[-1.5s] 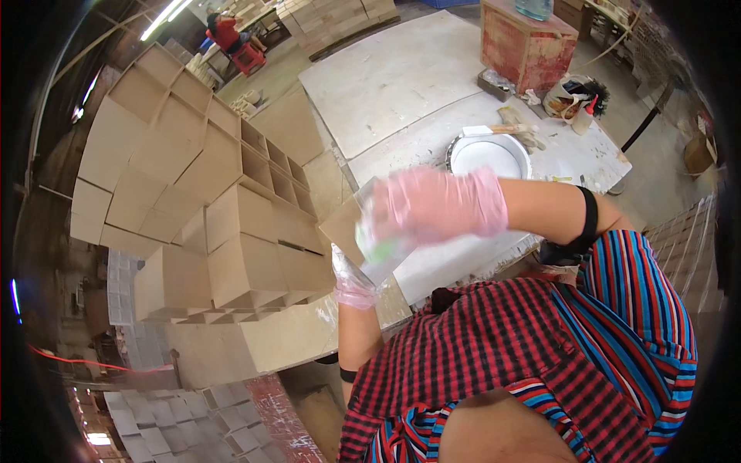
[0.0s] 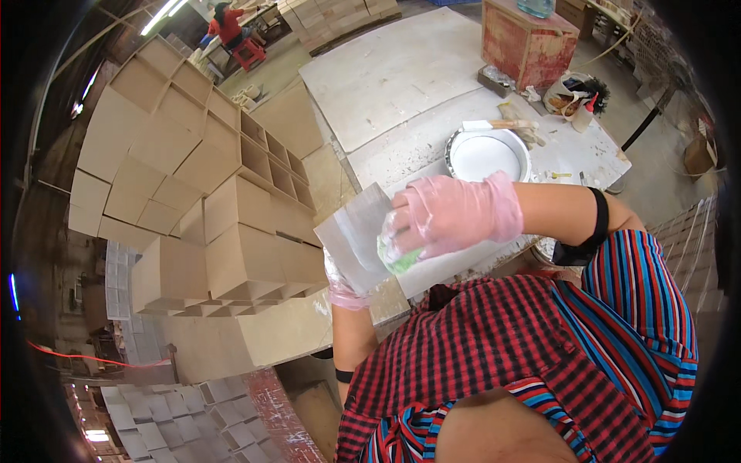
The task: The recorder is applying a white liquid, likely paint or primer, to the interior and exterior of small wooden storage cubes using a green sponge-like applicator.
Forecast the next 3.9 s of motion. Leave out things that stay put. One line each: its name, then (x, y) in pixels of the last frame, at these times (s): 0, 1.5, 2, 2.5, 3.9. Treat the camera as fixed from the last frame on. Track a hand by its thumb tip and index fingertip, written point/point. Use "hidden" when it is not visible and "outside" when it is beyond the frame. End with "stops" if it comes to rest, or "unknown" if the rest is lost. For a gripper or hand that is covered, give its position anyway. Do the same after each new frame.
small wooden storage cube: (364, 237) (371, 233) (356, 221) (346, 210) (360, 220)
green sponge applicator: (399, 252) (398, 140) (407, 174) (392, 179) (389, 223)
left hand: (347, 227)/(364, 209) (327, 234)/(347, 215) (360, 212)/(356, 195) (363, 206)/(353, 193) (376, 205)/(370, 183)
right hand: (418, 256)/(397, 251) (396, 140)/(389, 128) (405, 176)/(398, 160) (392, 197)/(385, 181) (406, 218)/(389, 210)

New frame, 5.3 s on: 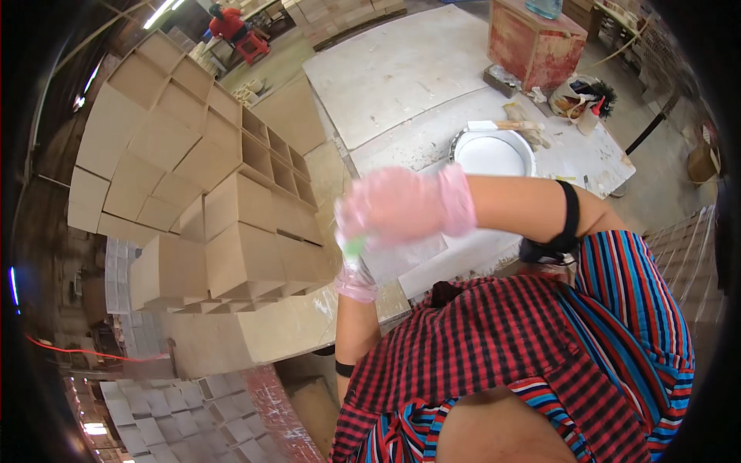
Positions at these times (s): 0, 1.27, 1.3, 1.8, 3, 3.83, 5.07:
small wooden storage cube: (394, 247) (389, 250) (389, 247) (399, 251) (366, 242) (389, 231) (348, 208)
green sponge applicator: (352, 241) (371, 248) (363, 242) (333, 199) (395, 276) (418, 154) (395, 190)
left hand: (378, 226)/(387, 205) (368, 215)/(382, 193) (368, 215)/(382, 192) (388, 232)/(395, 213) (364, 238)/(364, 221) (351, 235)/(366, 215) (327, 220)/(334, 198)
right hand: (372, 235)/(354, 227) (375, 229)/(361, 219) (372, 225)/(358, 215) (354, 211)/(341, 199) (402, 260)/(384, 255) (419, 142)/(407, 130) (393, 211)/(383, 199)

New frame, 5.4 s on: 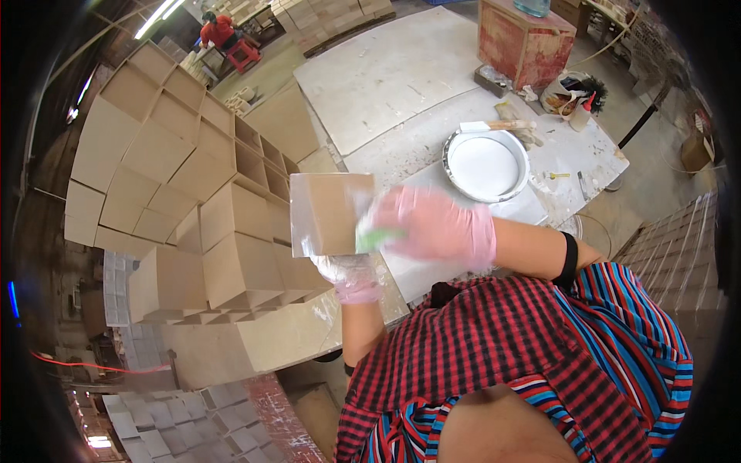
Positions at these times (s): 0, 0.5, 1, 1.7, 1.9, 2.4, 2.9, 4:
small wooden storage cube: (332, 214) (348, 213) (371, 221) (391, 234) (379, 227) (372, 227) (378, 239) (369, 236)
green sponge applicator: (376, 235) (394, 173) (364, 181) (333, 215) (377, 275) (382, 267) (383, 232) (417, 246)
left hand: (315, 230)/(323, 206) (316, 221)/(330, 198) (371, 213)/(370, 189) (365, 222)/(380, 202) (359, 229)/(372, 207) (398, 229)/(386, 201) (380, 223)/(378, 200) (404, 222)/(386, 213)
right hand: (383, 247)/(374, 232) (393, 181)/(387, 163) (378, 199)/(367, 187) (353, 228)/(344, 218) (386, 260)/(375, 253) (396, 261)/(385, 253) (396, 238)/(385, 229) (420, 247)/(405, 238)

